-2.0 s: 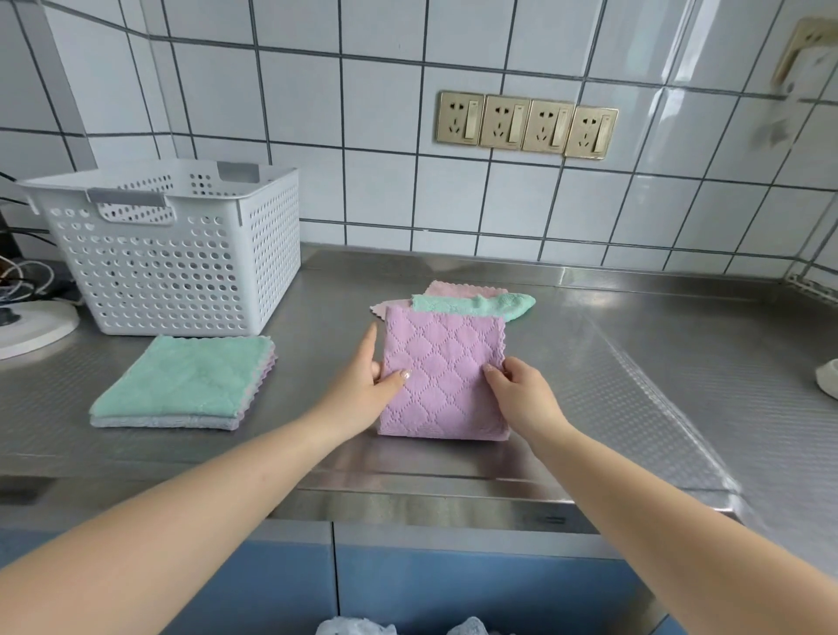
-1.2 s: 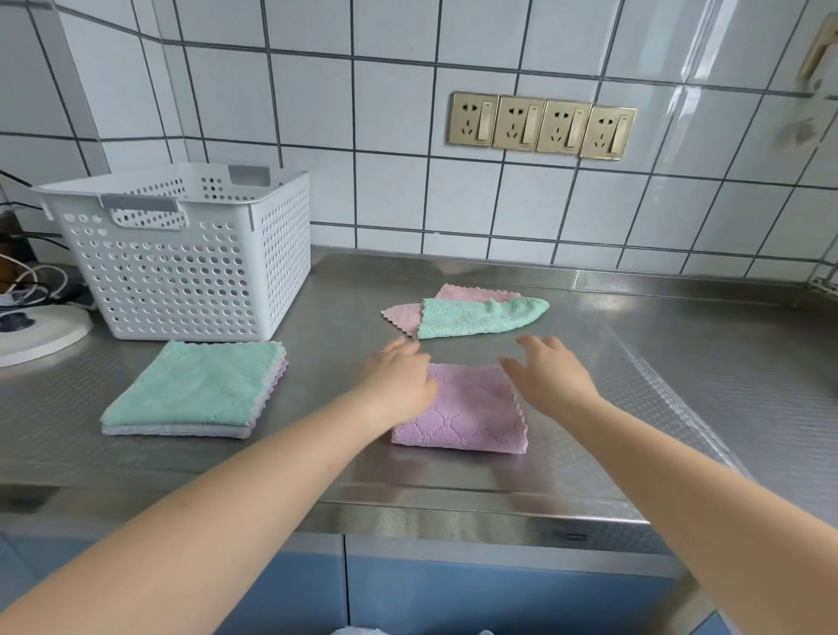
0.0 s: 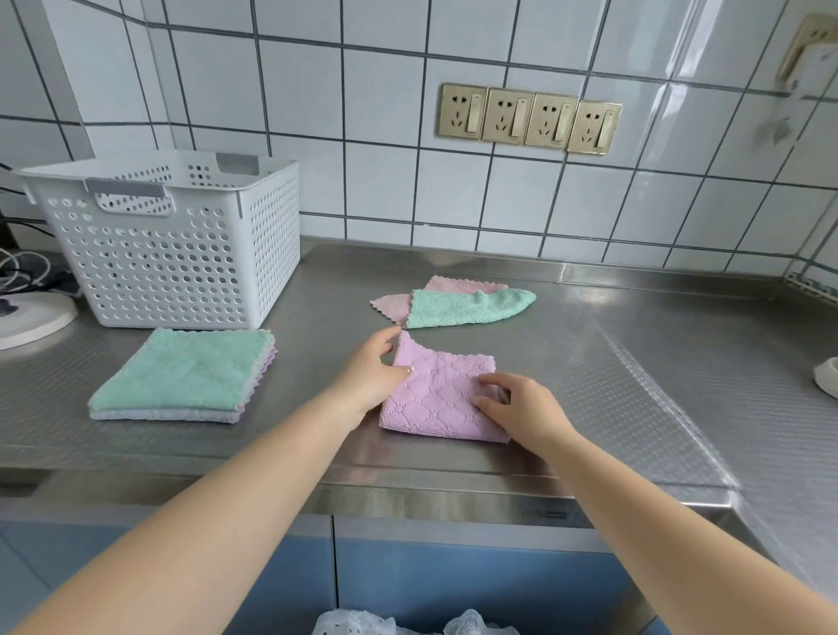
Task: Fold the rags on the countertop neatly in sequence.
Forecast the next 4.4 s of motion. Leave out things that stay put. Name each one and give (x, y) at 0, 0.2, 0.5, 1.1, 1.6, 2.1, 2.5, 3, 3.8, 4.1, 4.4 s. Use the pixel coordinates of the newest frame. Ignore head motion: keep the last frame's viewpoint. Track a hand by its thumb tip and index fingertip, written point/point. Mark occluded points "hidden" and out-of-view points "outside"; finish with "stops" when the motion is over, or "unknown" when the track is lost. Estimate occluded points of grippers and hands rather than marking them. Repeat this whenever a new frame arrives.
purple quilted rag: (444, 393) (442, 393) (348, 349) (187, 348) stops
green rag with pink back: (458, 305) (458, 305) (458, 305) (458, 305) (458, 305) (458, 305) (458, 305) (449, 303) (437, 292) (441, 244) (433, 212)
left hand: (406, 371)/(404, 330) (405, 372)/(416, 336) (318, 318)/(326, 284) (156, 332)/(153, 301) (178, 319)/(190, 285) (182, 343)/(192, 312) (341, 326)/(352, 312) (374, 307)/(395, 306) (372, 266)/(378, 271) (349, 208)/(356, 202) (351, 151)/(362, 150)
right hand: (472, 396)/(474, 377) (472, 396)/(480, 354) (386, 358)/(384, 337) (222, 347)/(230, 329) (203, 331)/(215, 301) (214, 341)/(235, 317) (373, 319)/(370, 312) (444, 296)/(422, 282) (443, 253)/(443, 253) (485, 193)/(481, 180) (500, 160)/(491, 155)

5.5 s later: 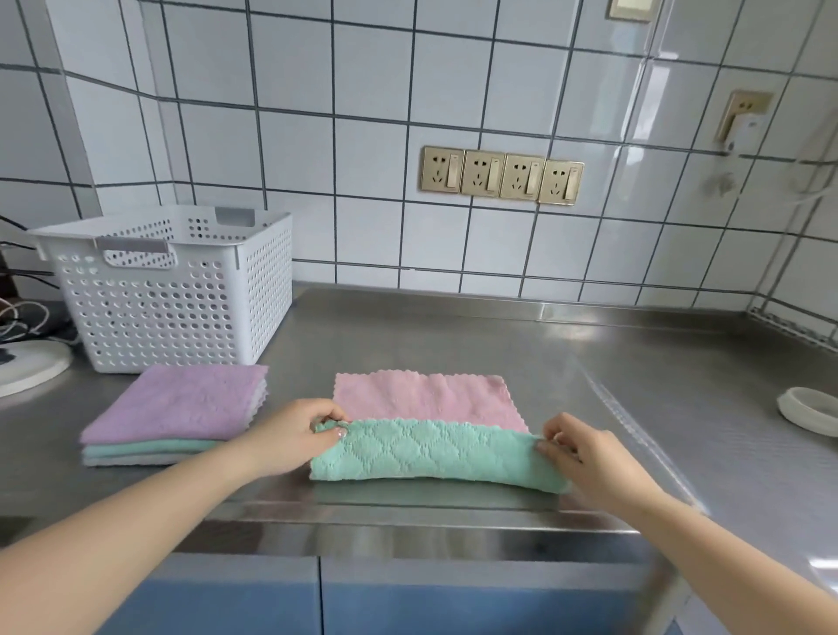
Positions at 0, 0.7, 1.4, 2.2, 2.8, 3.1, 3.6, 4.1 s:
green rag with pink back: (435, 439) (441, 430) (439, 429) (439, 429) (429, 435) (442, 472) (436, 499) (440, 439)
left hand: (344, 430)/(351, 429) (357, 384)/(359, 373) (387, 375)/(393, 365) (395, 422)/(385, 392) (419, 469)/(431, 439) (378, 471)/(408, 448) (359, 533)/(421, 486) (394, 437)/(408, 437)
right hand: (535, 447)/(550, 450) (511, 393)/(514, 392) (483, 371)/(478, 362) (476, 429)/(490, 404) (466, 419)/(436, 410) (479, 455)/(452, 443) (522, 551)/(473, 498) (496, 446)/(487, 458)

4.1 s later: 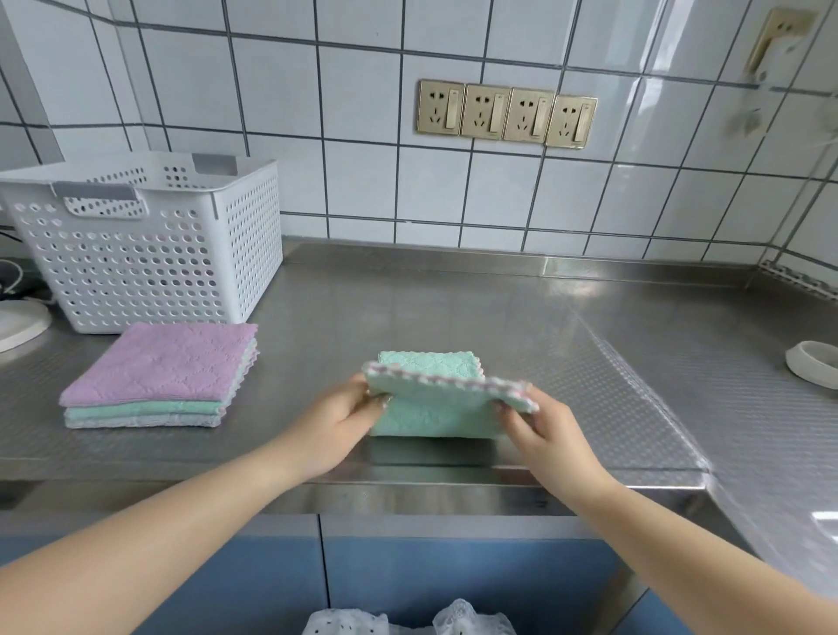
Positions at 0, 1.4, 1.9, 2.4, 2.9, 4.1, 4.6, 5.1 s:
purple quilted rag: (165, 364) (165, 364) (165, 364) (165, 364) (165, 364) (165, 364) (165, 364) (143, 393)
green rag with pink back: (439, 397) (428, 392) (428, 392) (432, 381) (253, 327) (183, 363) (177, 356) (179, 346)
stack of folded rags: (145, 414) (145, 414) (145, 414) (145, 414) (145, 414) (145, 414) (127, 405) (127, 403)
left hand: (390, 395)/(405, 395) (417, 383)/(415, 352) (406, 385)/(384, 347) (393, 361)/(390, 333) (197, 317)/(208, 286) (173, 348)/(175, 320) (141, 333)/(132, 314) (143, 342)/(151, 354)
right hand: (497, 403)/(487, 416) (430, 378)/(432, 359) (447, 376)/(463, 351) (471, 377)/(478, 366) (288, 330)/(288, 319) (181, 352)/(192, 331) (215, 316)/(274, 308) (206, 342)/(223, 350)

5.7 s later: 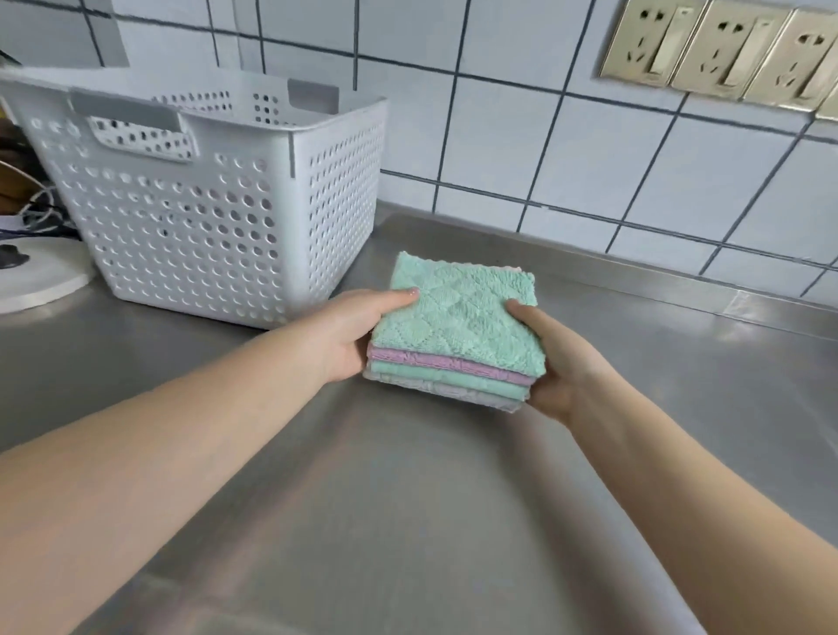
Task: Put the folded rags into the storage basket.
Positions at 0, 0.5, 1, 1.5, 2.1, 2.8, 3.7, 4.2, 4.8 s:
purple quilted rag: (450, 365) (541, 268) outside (251, 23) (260, 151) (253, 122) (221, 120) stops
green rag with pink back: (458, 314) (531, 238) (445, 12) (289, 44) (285, 153) (280, 141) (273, 159) (277, 152) (277, 152)
stack of folded rags: (448, 376) (554, 257) outside outside (251, 144) (242, 115) (241, 149) (206, 116) (206, 116)
left hand: (420, 299)/(427, 309) (498, 205)/(503, 221) outside (239, 20)/(247, 34) (227, 131)/(241, 145) (222, 89)/(231, 94) (227, 159)/(239, 181) (240, 81)/(248, 80) (251, 154)/(251, 135)
right hand: (500, 308)/(484, 317) (580, 219)/(561, 224) outside/(474, 24) (316, 43)/(314, 52) (310, 155)/(317, 165) (327, 136)/(353, 162) (284, 158)/(312, 179) (293, 124)/(326, 136) (266, 159)/(299, 148)

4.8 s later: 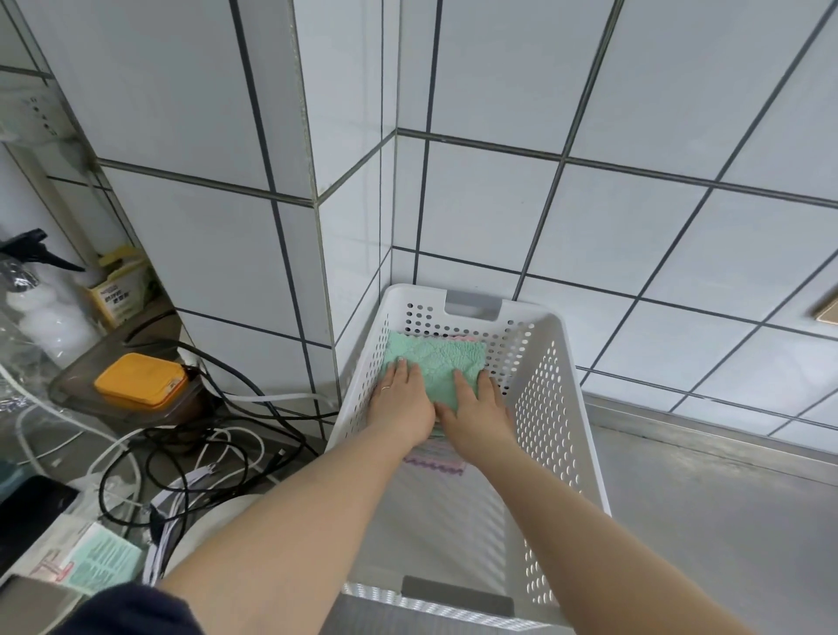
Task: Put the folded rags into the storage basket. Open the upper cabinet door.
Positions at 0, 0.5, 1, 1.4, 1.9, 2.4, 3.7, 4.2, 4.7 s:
left hand: (422, 392)/(409, 353) (429, 415)/(429, 381) (507, 547)/(507, 494) outside unknown
right hand: (439, 399)/(460, 365) (490, 400)/(503, 365) (629, 588)/(682, 539) outside unknown

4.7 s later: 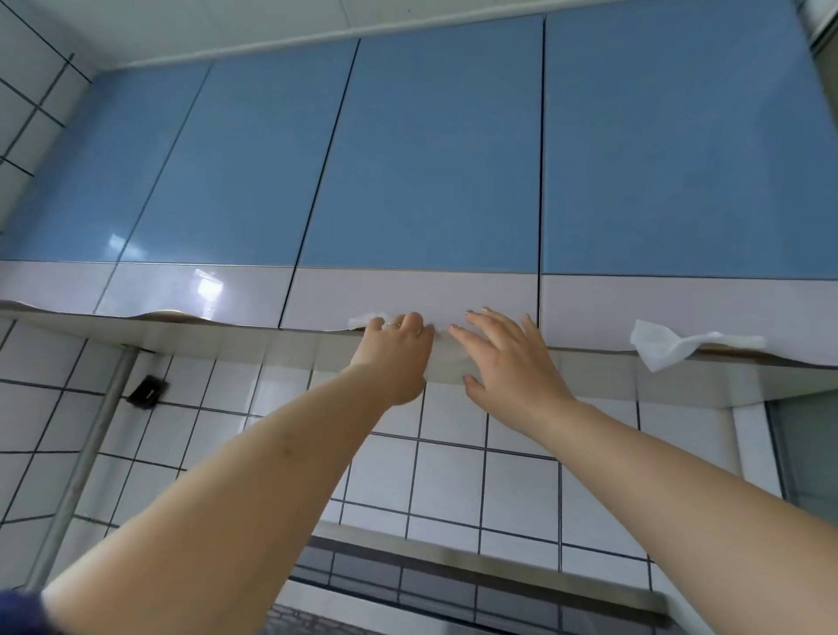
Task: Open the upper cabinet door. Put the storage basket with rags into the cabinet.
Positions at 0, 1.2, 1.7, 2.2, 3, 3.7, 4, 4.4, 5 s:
blue cabinet door: (429, 181) (224, 51) (143, 78) (126, 70) (15, 169) hidden hidden hidden hidden
left hand: (421, 364)/(428, 319) (173, 251)/(182, 259) unknown
right hand: (465, 366)/(452, 316) (104, 272)/(135, 211) (11, 297)/(60, 214) (83, 283)/(128, 204) unknown

